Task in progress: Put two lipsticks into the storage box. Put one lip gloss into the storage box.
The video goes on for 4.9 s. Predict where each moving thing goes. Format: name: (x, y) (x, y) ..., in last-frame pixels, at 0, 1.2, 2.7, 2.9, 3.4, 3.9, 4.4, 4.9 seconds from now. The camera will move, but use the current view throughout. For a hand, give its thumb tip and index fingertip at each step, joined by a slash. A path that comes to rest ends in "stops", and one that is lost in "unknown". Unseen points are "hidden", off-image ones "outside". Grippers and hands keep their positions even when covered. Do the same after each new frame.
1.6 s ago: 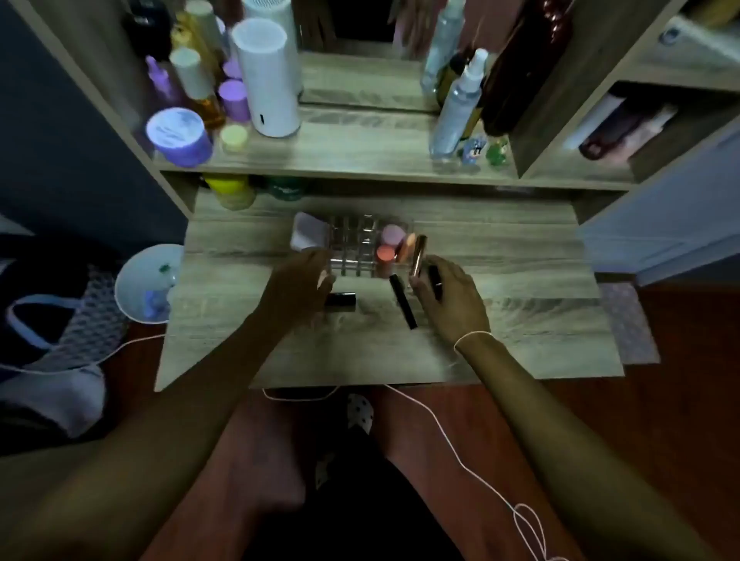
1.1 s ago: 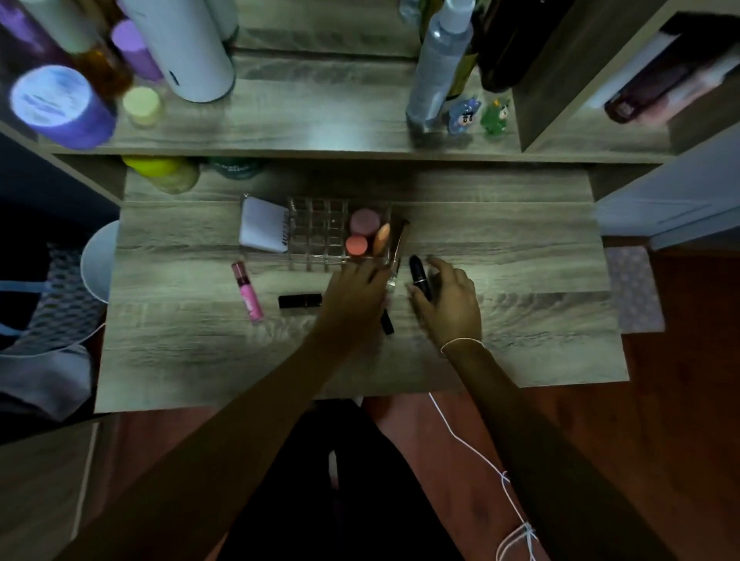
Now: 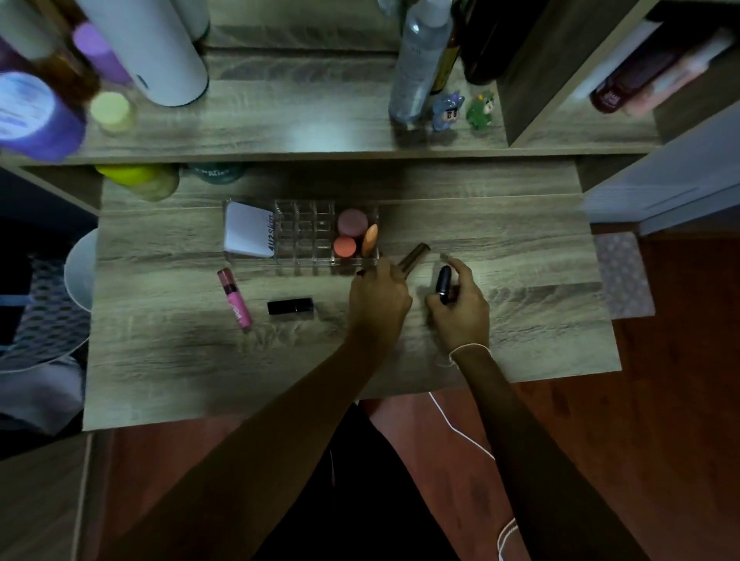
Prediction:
gold lipstick tube: (410, 259) (275, 193) (277, 201) stops
black bullet-shaped lipstick: (443, 283) (310, 199) (301, 209) stops
black rectangular lipstick: (290, 307) (290, 307) (290, 307) (297, 306) (288, 291) (271, 220) stops
slim black lipstick tube: (369, 308) (369, 308) (369, 308) (369, 300) (346, 312) (317, 214) (309, 220) (311, 224)
left hand: (391, 290)/(386, 272) (276, 206)/(274, 196) (288, 318)/(284, 293) (304, 319)/(298, 288) (297, 297)/(293, 281) (275, 233)/(268, 207) stops
right hand: (427, 295)/(443, 258) (310, 209)/(314, 197) (376, 307)/(383, 302) (359, 315)/(385, 291) (343, 315)/(346, 317) (302, 224)/(317, 213) (306, 239)/(309, 217) (306, 235)/(309, 227)

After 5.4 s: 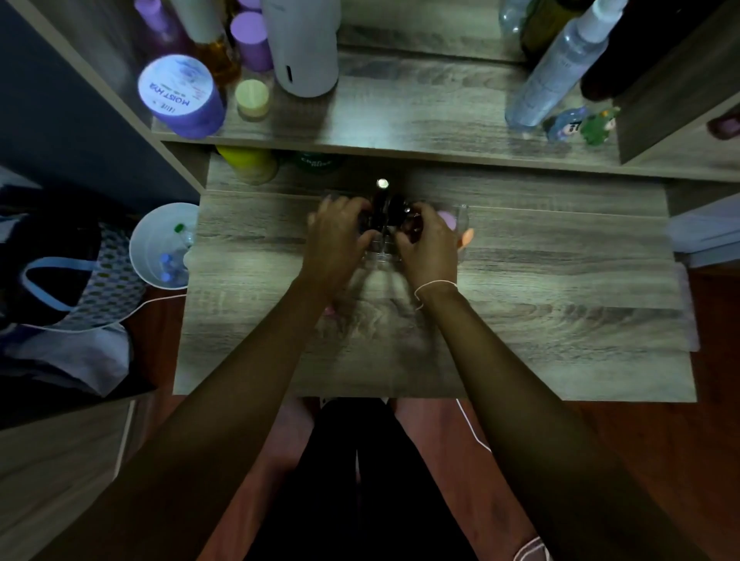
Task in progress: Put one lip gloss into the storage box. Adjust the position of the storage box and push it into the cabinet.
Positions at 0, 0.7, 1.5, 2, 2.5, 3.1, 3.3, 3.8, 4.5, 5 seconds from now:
pink lip gloss: (330, 309) (330, 309) (331, 294) (382, 241) (375, 238) stops
left hand: (373, 230)/(365, 201) (287, 238)/(288, 224) (290, 278)/(278, 245) (327, 273)/(313, 243) (327, 276)/(311, 240) (327, 277)/(312, 243) (327, 277)/(313, 242) (300, 268)/(278, 222) (335, 274)/(320, 228) (328, 263)/(310, 225)
right hand: (400, 233)/(409, 207) (368, 277)/(373, 271) (340, 302)/(345, 296) (378, 249)/(391, 248) (372, 248)/(381, 243) (373, 254)/(379, 244) (372, 254)/(377, 241) (444, 262)/(441, 251) (434, 286)/(461, 251) (466, 274)/(475, 256)

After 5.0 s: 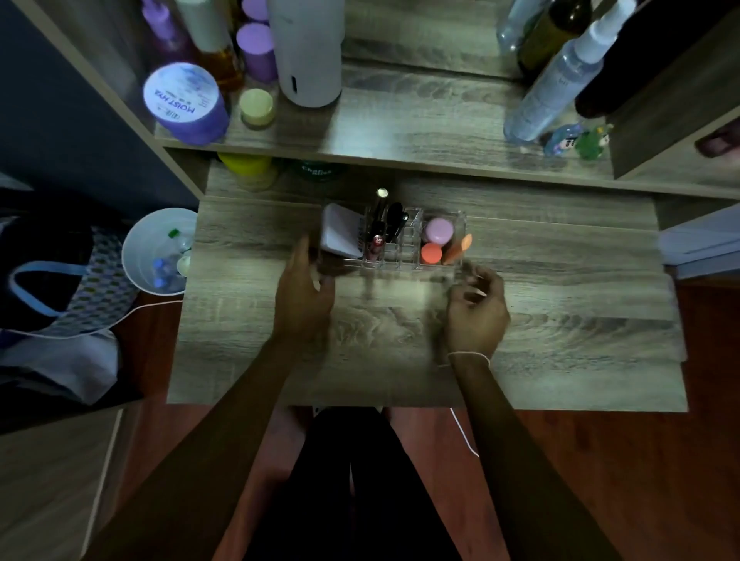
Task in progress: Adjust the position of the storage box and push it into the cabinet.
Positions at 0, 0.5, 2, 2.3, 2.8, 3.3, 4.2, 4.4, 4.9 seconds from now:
clear acrylic storage box: (393, 237) (393, 237) (393, 237) (399, 239) (437, 248) (485, 253) (563, 253) (568, 252) (572, 250)
gold lipstick tube: (380, 205) (380, 205) (379, 206) (382, 208) (418, 214) (467, 221) (546, 222) (551, 222) (557, 219)
black bullet-shaped lipstick: (395, 213) (395, 213) (395, 213) (399, 215) (437, 222) (486, 229) (563, 231) (570, 230) (575, 227)
black rectangular lipstick: (377, 228) hidden (377, 228) (380, 230) (420, 236) (469, 243) (548, 245) (555, 244) (560, 243)
slim black lipstick tube: (397, 226) (397, 226) (396, 226) (399, 229) (437, 236) (486, 243) (562, 243) (568, 242) (587, 241)
pink lip gloss: (376, 246) (376, 246) (376, 248) (380, 249) (422, 257) (472, 263) (555, 263) (562, 262) (568, 259)
left hand: (327, 271)/(310, 233) (363, 220)/(378, 173) (346, 266)/(331, 234) (355, 264)/(336, 229) (398, 274)/(378, 230) (449, 278)/(428, 237) (527, 275)/(503, 239) (534, 276)/(508, 244) (537, 276)/(511, 247)
right hand: (465, 283)/(473, 265) (407, 236)/(406, 201) (430, 268)/(454, 248) (441, 269)/(462, 246) (486, 278)/(499, 256) (531, 284)/(544, 271) (603, 282)/(613, 276) (611, 283)/(622, 275) (618, 282)/(632, 262)

